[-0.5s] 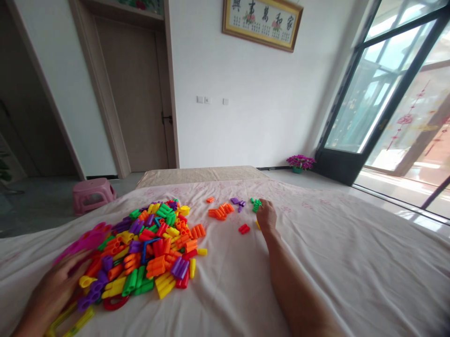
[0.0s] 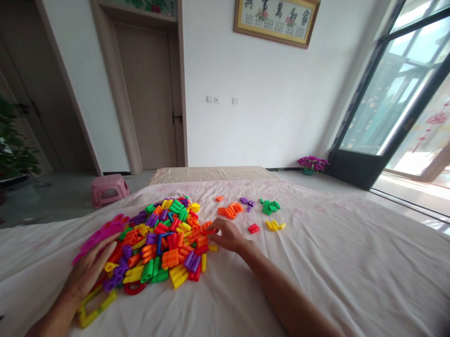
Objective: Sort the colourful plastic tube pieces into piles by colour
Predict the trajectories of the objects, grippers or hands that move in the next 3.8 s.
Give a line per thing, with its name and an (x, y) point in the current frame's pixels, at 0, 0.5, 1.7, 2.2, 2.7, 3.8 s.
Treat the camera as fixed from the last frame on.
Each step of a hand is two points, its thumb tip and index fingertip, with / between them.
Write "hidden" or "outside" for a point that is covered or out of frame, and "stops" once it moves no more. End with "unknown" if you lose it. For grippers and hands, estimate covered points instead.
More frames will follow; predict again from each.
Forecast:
orange tube block: (207, 227) (207, 227) (207, 227) (210, 226) (233, 208) hidden
orange tube piece: hidden hidden hidden hidden (208, 226) (227, 213)
right hand: (210, 237)/(208, 234) (215, 230)/(214, 231) (225, 221)/(221, 215) (212, 232)/(209, 222) (233, 211)/(233, 201) (228, 218)/(224, 211)

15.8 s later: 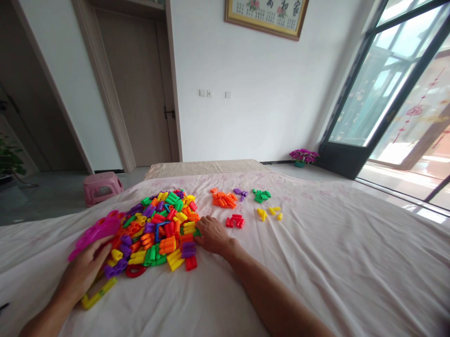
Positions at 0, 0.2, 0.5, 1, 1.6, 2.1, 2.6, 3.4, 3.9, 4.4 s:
green tube block: (198, 232) (197, 230) (199, 228) (204, 224) (189, 232) (248, 198) (258, 192) hidden hidden hidden
yellow tube block: (189, 229) (191, 227) (193, 228) (194, 224) (177, 237) (177, 240) (173, 235) (181, 234) (255, 203) (259, 210)
right hand: (194, 239)/(198, 231) (195, 235)/(200, 232) (199, 234)/(203, 232) (200, 229)/(203, 233) (188, 242)/(192, 245) (240, 200)/(243, 203) (254, 194)/(256, 186) (184, 242)/(181, 228) (257, 207)/(257, 207) (217, 219)/(214, 217)

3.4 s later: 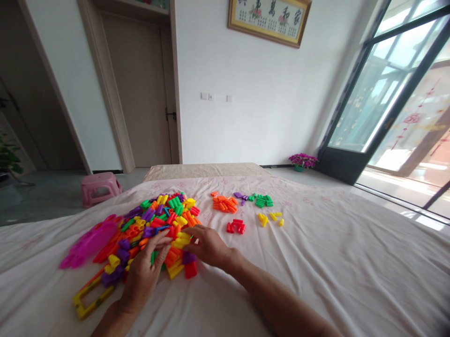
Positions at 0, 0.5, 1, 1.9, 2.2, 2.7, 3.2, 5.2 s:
purple tube block: (188, 256) (188, 256) (188, 256) (193, 250) (241, 202) (240, 198) stops
yellow tube block: (182, 240) (257, 209) (261, 215) stops
right hand: (184, 248)/(182, 233) (258, 212)/(258, 212) (218, 224)/(214, 222) (198, 242)/(195, 238) (239, 200)/(237, 199) (254, 200)/(251, 193) (258, 199)/(254, 197) (230, 207)/(226, 197)

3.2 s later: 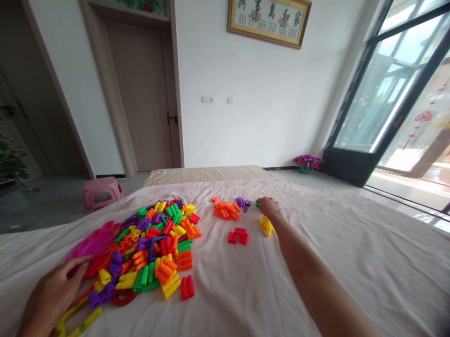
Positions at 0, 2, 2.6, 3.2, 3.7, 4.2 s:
small orange tube block: hidden (203, 230) (201, 230) (212, 220) hidden hidden
right hand: (262, 204)/(257, 203) (232, 214)/(227, 203) (200, 235)/(198, 232) (220, 219)/(212, 216) (206, 230)/(198, 221) (196, 223)/(193, 219)

